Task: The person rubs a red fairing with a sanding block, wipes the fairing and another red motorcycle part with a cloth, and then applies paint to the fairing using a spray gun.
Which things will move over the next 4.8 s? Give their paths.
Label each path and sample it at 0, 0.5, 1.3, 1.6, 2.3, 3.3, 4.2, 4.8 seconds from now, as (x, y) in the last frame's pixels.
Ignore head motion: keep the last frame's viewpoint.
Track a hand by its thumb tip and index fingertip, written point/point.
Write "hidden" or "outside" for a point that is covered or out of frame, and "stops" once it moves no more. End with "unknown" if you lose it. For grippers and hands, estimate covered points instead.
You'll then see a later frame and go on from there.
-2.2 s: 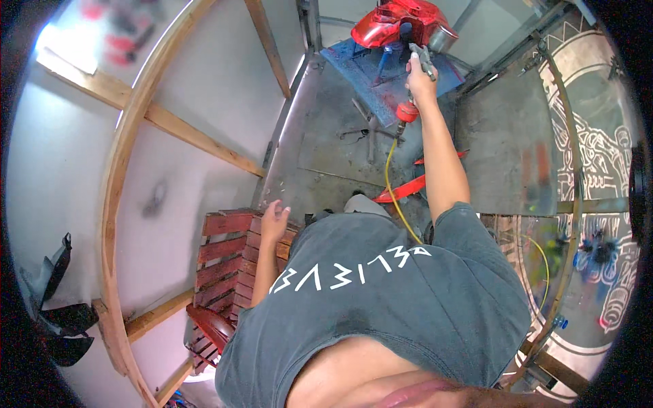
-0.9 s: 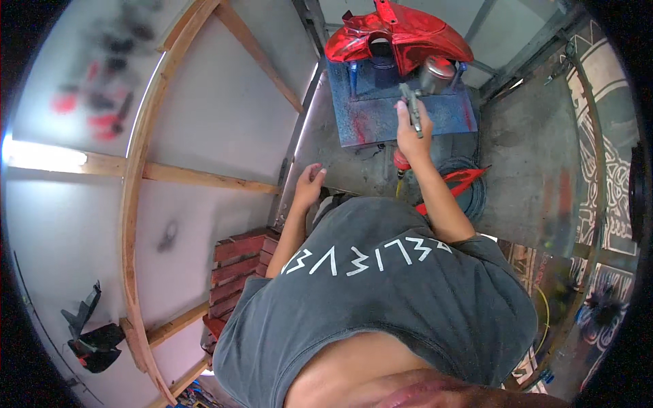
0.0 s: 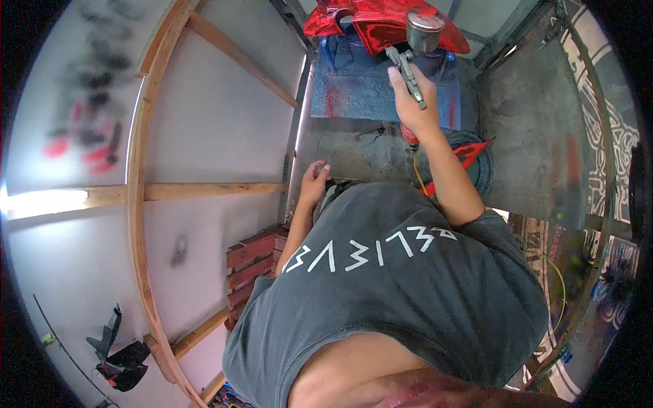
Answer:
metal spray gun with paint cup: (408, 69) (407, 64) (408, 71) (428, 58) (432, 88) (451, 130) (460, 138) (458, 134)
red motorcycle fairing: (384, 18) (384, 18) (384, 18) (384, 18) (384, 18) (384, 18) (405, 28) (409, 29)
left hand: (327, 166)/(325, 161) (330, 170)/(328, 166) (331, 173)/(328, 168) (332, 180)/(330, 174) (345, 179)/(343, 174) (328, 148)/(328, 145) (369, 113)/(369, 87) (367, 113)/(368, 86)
right hand: (392, 71)/(392, 73) (391, 65)/(392, 66) (394, 72)/(394, 73) (408, 58)/(409, 57) (419, 92)/(425, 93) (438, 125)/(441, 122) (448, 132)/(449, 133) (446, 130)/(446, 126)

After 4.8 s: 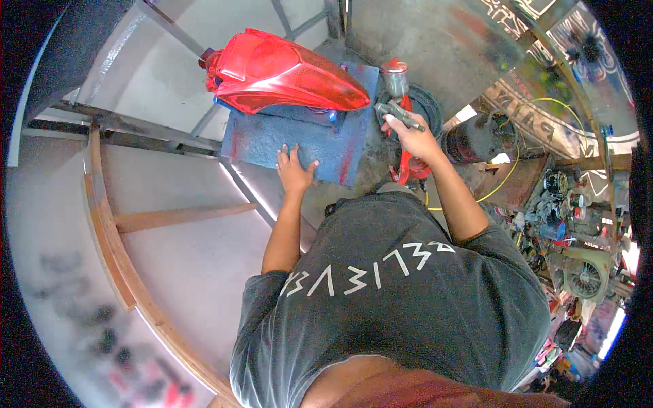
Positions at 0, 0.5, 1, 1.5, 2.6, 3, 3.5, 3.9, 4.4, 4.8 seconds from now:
metal spray gun with paint cup: (397, 109) (396, 109) (396, 110) (405, 114) (371, 32) (360, 96) (369, 47) (360, 97) (363, 64) (339, 60)
red motorcycle fairing: (281, 73) (283, 76) (281, 78) (278, 85) (285, 89) (285, 91) (286, 90) (284, 94) (281, 97) (278, 92)
left hand: (316, 164)/(295, 145) (314, 163)/(294, 144) (314, 164)/(293, 144) (295, 168)/(279, 151) (326, 175)/(298, 168) (317, 172)/(292, 168) (315, 174)/(291, 169) (319, 181)/(294, 169) (321, 181)/(303, 170) (318, 188)/(304, 174)
right hand: (387, 117)/(383, 113) (384, 118)/(384, 120) (384, 117)/(382, 112) (393, 121)/(388, 116) (358, 40)/(361, 54) (352, 108)/(364, 118) (356, 59)/(353, 70) (351, 108)/(364, 118) (354, 74)/(353, 85) (326, 69)/(335, 82)

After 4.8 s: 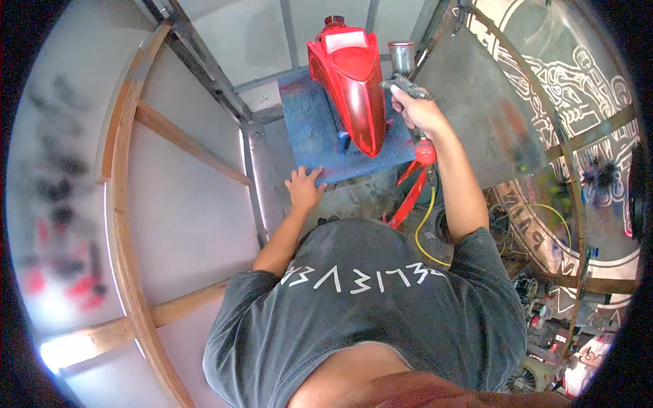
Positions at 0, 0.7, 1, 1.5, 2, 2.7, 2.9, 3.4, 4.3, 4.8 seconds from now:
metal spray gun with paint cup: (405, 86) (436, 109) (440, 107) (445, 120) (425, 93) (465, 139) (461, 138) (442, 130) (427, 105) (415, 112)
blue-topped swivel stand: (339, 128) (334, 127) (338, 130) (340, 129) (343, 131) (340, 129) (342, 129) (343, 126) (351, 130) (352, 130)
red motorcycle fairing: (350, 82) (343, 76) (337, 75) (332, 75) (331, 76) (333, 80) (339, 81) (333, 90) (332, 80) (336, 79)
left hand: (323, 186)/(318, 168) (337, 169)/(331, 151) (337, 173)/(331, 153) (348, 182)/(342, 155) (349, 181)/(344, 156) (347, 168)/(328, 150) (360, 170)/(337, 151) (332, 172)/(313, 159) (341, 178)/(321, 165) (348, 179)/(326, 163)
right hand: (392, 87)/(393, 101) (427, 110)/(418, 115) (430, 104)/(426, 116) (435, 118)/(429, 126) (414, 92)/(408, 92) (456, 139)/(452, 136) (454, 138)/(448, 138) (434, 133)/(428, 134) (418, 108)/(410, 105) (405, 116)/(401, 123)

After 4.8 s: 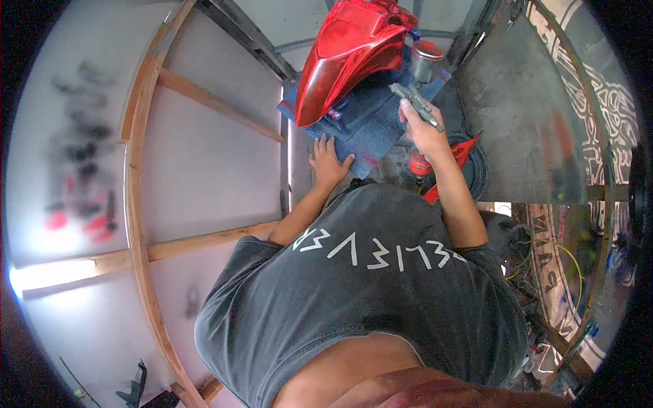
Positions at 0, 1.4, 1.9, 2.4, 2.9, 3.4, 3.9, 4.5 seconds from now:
metal spray gun with paint cup: (417, 99) (369, 123) (353, 134) (350, 138) (358, 147) (366, 143) (373, 139) (382, 129)
blue-topped swivel stand: (364, 107) (356, 110) (355, 114) stops
red motorcycle fairing: (352, 51) (356, 57) (356, 60) (357, 65) (356, 74) (358, 73) (358, 70) (358, 68)
left hand: (352, 157)/(331, 137) (339, 163)/(328, 138) (337, 162)/(332, 147) (336, 170)/(337, 155) (326, 160)/(325, 144) stops
right hand: (402, 103)/(399, 110) (353, 129)/(352, 124) (339, 140)/(343, 137) (337, 144)/(341, 142) (344, 153)/(348, 149) (351, 148)/(355, 152) (357, 140)/(358, 142) (365, 130)/(365, 138)

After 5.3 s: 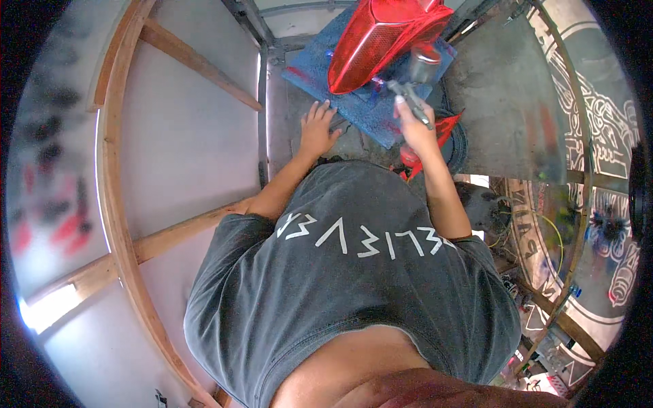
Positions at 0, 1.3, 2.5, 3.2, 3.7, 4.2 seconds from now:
metal spray gun with paint cup: (412, 97) (467, 80) (444, 75) (456, 78) stops
blue-topped swivel stand: (367, 86) (374, 76) (373, 75) (380, 71) stops
red motorcycle fairing: (382, 35) (380, 30) (360, 27) (365, 22) stops
left hand: (339, 132)/(335, 108) (338, 131)/(328, 107) (350, 133)/(327, 107) (359, 134)/(343, 111) (351, 132)/(338, 109) (346, 131)/(335, 108)
right hand: (397, 99)/(394, 104) (454, 73)/(444, 73) (432, 74)/(424, 78) (446, 77)/(440, 74) (446, 71)/(442, 66) (449, 73)/(443, 74)

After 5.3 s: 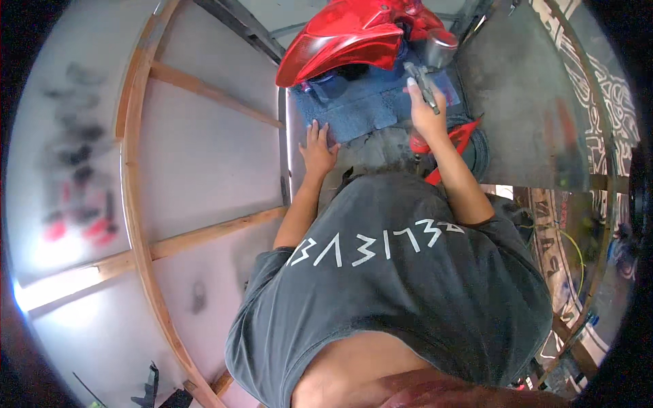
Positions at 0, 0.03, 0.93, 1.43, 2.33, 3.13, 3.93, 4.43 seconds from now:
metal spray gun with paint cup: (424, 82) (425, 79) (418, 115) (425, 105) (411, 109) (423, 95) (444, 73) (429, 80)
red motorcycle fairing: (353, 36) (352, 37) (360, 37) (364, 35) (356, 37) (364, 36) (370, 31) (371, 33)
left hand: (337, 146)/(326, 124) (337, 147)/(325, 124) (334, 144)/(324, 121) (340, 145)/(330, 123) (345, 155)/(339, 126) (351, 148)/(337, 133) (350, 143)/(338, 113) (340, 133)/(328, 106)
right hand: (410, 80)/(409, 76) (410, 76)/(408, 73) (401, 110)/(402, 107) (406, 100)/(409, 98) (397, 103)/(400, 104) (405, 91)/(407, 94) (425, 68)/(424, 67) (409, 76)/(413, 74)

